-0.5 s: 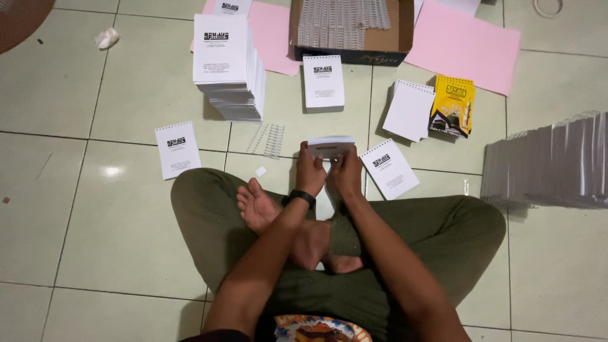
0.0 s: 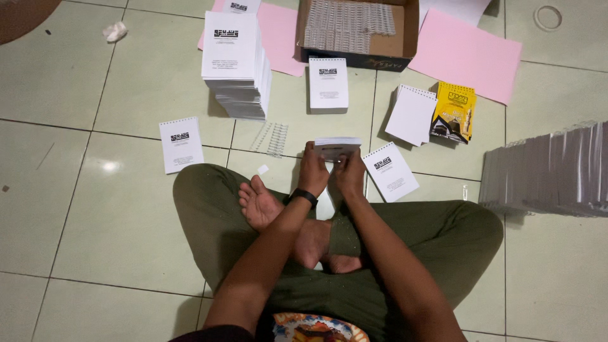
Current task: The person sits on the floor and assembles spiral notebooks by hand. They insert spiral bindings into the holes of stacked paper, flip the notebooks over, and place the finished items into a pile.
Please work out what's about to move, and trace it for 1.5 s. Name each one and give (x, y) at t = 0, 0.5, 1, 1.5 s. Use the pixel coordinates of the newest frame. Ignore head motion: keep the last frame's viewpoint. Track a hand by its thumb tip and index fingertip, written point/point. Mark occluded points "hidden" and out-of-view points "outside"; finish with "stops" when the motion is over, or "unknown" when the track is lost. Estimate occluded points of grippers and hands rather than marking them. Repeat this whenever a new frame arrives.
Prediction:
white notebook with black logo: (336, 149) (334, 146) (187, 130) (181, 144)
left hand: (320, 155)/(318, 143) (318, 161)/(311, 143) (158, 141)/(160, 128) (168, 137)/(179, 126)
right hand: (346, 156)/(346, 152) (338, 162)/(341, 159) (355, 160)/(362, 146) (386, 172)/(408, 155)

